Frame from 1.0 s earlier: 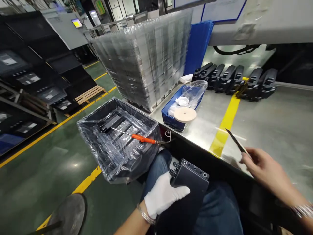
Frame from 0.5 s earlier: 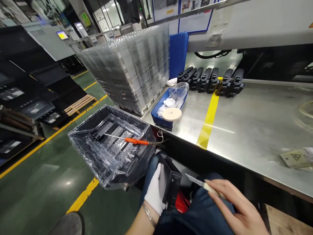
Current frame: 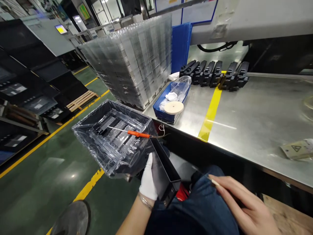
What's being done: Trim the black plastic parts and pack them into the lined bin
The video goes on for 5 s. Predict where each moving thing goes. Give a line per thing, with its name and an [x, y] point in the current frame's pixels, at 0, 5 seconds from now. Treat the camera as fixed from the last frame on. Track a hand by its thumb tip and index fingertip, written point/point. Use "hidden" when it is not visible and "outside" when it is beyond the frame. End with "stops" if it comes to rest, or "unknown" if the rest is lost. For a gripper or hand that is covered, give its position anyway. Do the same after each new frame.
small trimming knife: [214, 182] [195, 192]
right hand: [216, 188]/[207, 182] [207, 197]/[195, 191]

